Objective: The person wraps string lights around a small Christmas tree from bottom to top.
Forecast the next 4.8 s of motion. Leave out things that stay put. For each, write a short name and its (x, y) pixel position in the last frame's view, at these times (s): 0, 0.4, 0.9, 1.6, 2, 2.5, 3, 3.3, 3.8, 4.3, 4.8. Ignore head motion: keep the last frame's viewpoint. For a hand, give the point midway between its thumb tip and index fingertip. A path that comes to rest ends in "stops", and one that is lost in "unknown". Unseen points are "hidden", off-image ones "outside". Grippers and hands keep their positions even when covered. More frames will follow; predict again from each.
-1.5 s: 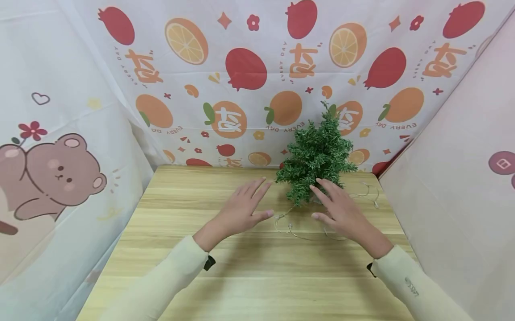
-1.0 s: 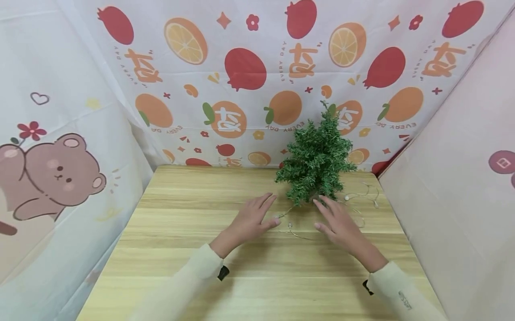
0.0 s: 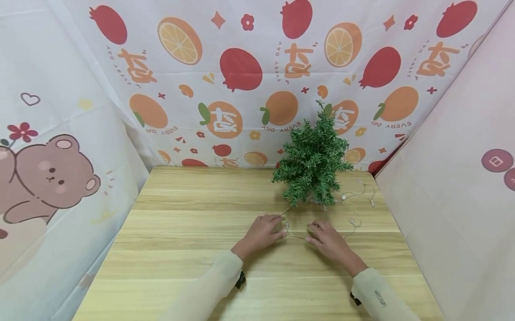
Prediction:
string lights with white ornaments: (299, 237) (300, 238) (300, 237) (302, 231) (303, 229) (303, 230) (303, 224) (303, 223) (304, 216) (308, 205) (315, 195)
left hand: (272, 227) (272, 230) (271, 235) (267, 232) (263, 226) (262, 222) (263, 221) (262, 217) (259, 206) (259, 196) (265, 186)
right hand: (294, 233) (294, 239) (297, 241) (302, 232) (307, 233) (305, 235) (305, 224) (306, 228) (310, 229) (320, 218) (333, 206)

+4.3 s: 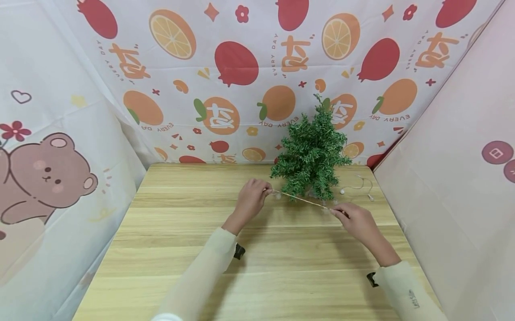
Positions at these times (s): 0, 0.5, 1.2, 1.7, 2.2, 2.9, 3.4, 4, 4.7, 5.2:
string lights with white ornaments: (306, 201) (313, 191) (327, 184) (339, 180) (345, 180) (355, 176) (360, 178) (367, 178) (372, 182) (377, 183)
left hand: (257, 192) (263, 183) (275, 181) (284, 183) (287, 185) (306, 190) (344, 181) (354, 174) (351, 172) (350, 169)
right hand: (319, 213) (331, 201) (348, 190) (358, 182) (359, 178) (355, 175) (352, 176) (354, 177) (364, 186) (376, 190)

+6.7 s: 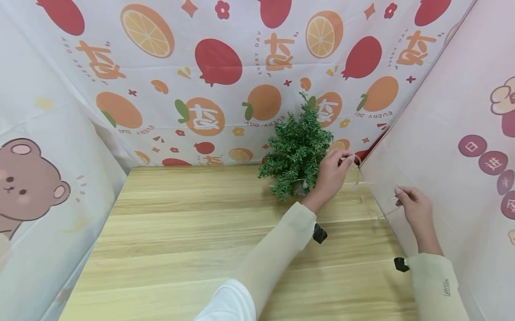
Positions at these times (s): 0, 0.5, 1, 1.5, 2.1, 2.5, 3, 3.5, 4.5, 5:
string lights with white ornaments: (372, 185) (380, 190) (384, 183) (381, 178) (379, 171) (378, 169) (375, 168) (371, 166) (364, 158) (360, 155)
left hand: (342, 155) (344, 167) (338, 163) (343, 161) (366, 150) (369, 153) (362, 150) (358, 134) (345, 95) (338, 78)
right hand: (384, 190) (386, 173) (388, 156) (382, 152) (371, 155) (368, 155) (368, 167) (369, 170) (352, 174) (346, 176)

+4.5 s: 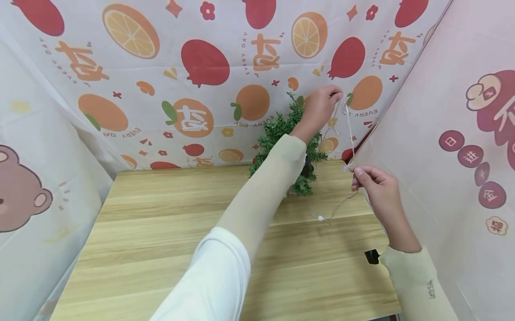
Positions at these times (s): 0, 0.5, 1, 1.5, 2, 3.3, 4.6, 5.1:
string lights with white ornaments: (352, 155) (347, 152) (340, 146) (324, 128) (293, 126) (263, 153) (270, 173) (267, 176)
left hand: (331, 95) (324, 78) (312, 73) (291, 74) (279, 76) (244, 110) (244, 138) (240, 143)
right hand: (340, 171) (334, 173) (326, 166) (311, 142) (279, 127) (250, 162) (264, 179) (261, 184)

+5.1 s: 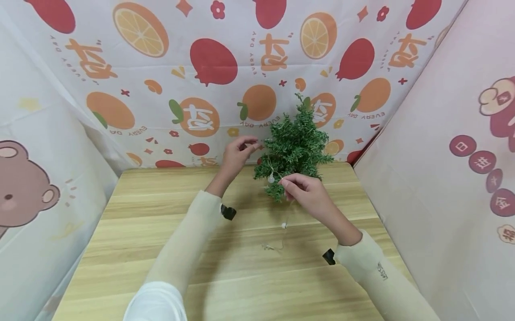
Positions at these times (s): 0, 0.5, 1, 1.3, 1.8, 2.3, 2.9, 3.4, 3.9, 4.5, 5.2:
string lights with white ornaments: (274, 177) (273, 182) (274, 185) (276, 188) (286, 192) (291, 187) (301, 180) (303, 176) (302, 163) (320, 172) (335, 182)
left hand: (246, 143) (258, 177) (256, 182) (253, 181) (249, 180) (246, 178) (248, 176) (251, 167) (252, 143) (272, 157) (289, 164)
right hand: (267, 185) (262, 189) (261, 194) (268, 201) (281, 195) (302, 197) (334, 191) (354, 192) (356, 196) (385, 200) (396, 180)

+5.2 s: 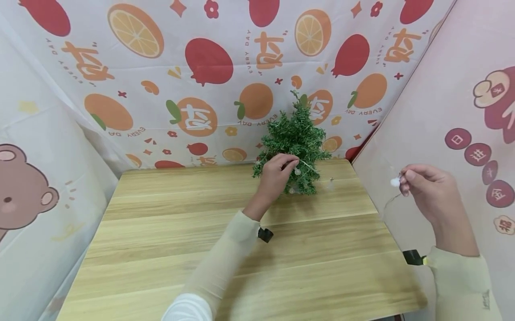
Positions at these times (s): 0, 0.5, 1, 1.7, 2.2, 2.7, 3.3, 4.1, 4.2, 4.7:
string lights with white ornaments: (332, 178) (351, 170) (352, 167) (354, 166) (355, 161) (355, 161) (355, 134) (337, 120) (333, 120) (321, 115)
left hand: (286, 161) (305, 157) (309, 161) (329, 154) (358, 146) (356, 145) (344, 114) (323, 80) (321, 77) (307, 72)
right hand: (392, 175) (402, 154) (400, 153) (387, 151) (365, 150) (358, 149) (347, 154) (328, 134) (323, 132) (310, 128)

